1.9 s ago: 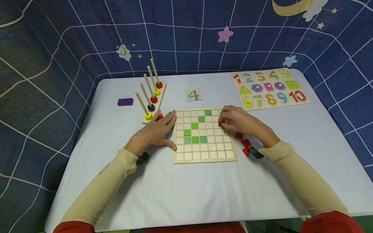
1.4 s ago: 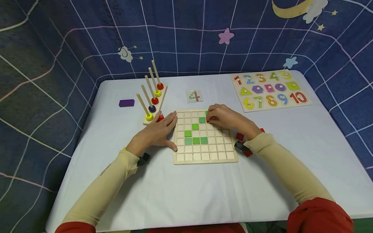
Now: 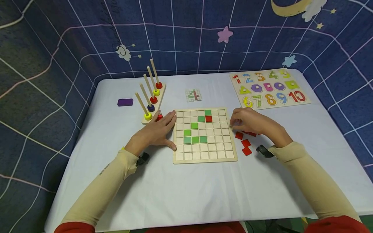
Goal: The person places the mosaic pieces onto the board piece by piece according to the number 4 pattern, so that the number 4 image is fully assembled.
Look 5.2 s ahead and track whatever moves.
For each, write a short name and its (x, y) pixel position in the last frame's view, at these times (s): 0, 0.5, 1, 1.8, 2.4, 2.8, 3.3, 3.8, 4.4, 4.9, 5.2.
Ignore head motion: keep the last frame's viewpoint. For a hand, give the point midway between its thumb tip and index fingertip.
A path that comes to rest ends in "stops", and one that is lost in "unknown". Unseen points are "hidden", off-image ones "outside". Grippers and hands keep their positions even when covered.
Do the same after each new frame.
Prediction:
red square mosaic tile: (239, 135) (240, 134) (234, 130) (210, 125) stops
red square mosaic tile: (246, 143) (246, 143) (246, 143) (246, 143) (246, 143) (246, 143) (246, 143) (246, 141) (228, 135) (208, 131) (209, 131)
right hand: (227, 128) (234, 139) (228, 134) (203, 128) (203, 128) (210, 128) (235, 140) (241, 146) (222, 140) (204, 135) (205, 135)

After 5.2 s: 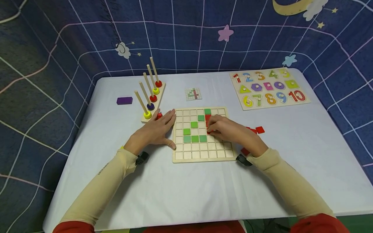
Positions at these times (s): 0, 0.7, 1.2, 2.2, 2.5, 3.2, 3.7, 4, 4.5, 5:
red square mosaic tile: (245, 151) (245, 151) (245, 151) (244, 151) (239, 148) (214, 138) (210, 138) stops
right hand: (205, 134) (206, 134) (219, 137) (240, 154) (235, 151) (210, 140) (208, 141) (208, 142) (221, 138) (239, 135)

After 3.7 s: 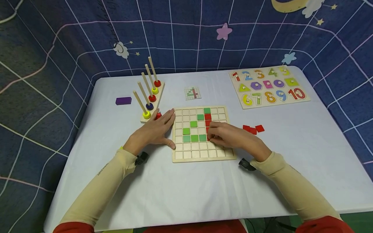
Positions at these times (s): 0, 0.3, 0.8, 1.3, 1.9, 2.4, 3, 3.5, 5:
red square mosaic tile: (246, 128) (246, 128) (246, 128) (246, 128) (247, 128) (227, 138) (212, 145) stops
right hand: (207, 140) (208, 141) (221, 137) (239, 134) (240, 132) (223, 141) (208, 148) (209, 148) (247, 135)

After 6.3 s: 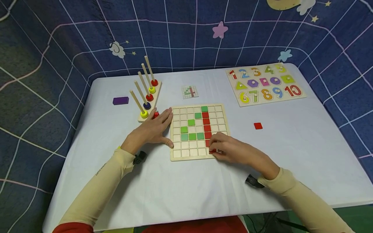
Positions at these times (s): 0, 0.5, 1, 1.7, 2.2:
right hand: (208, 154) (206, 155) (208, 152) (246, 130) (254, 131)

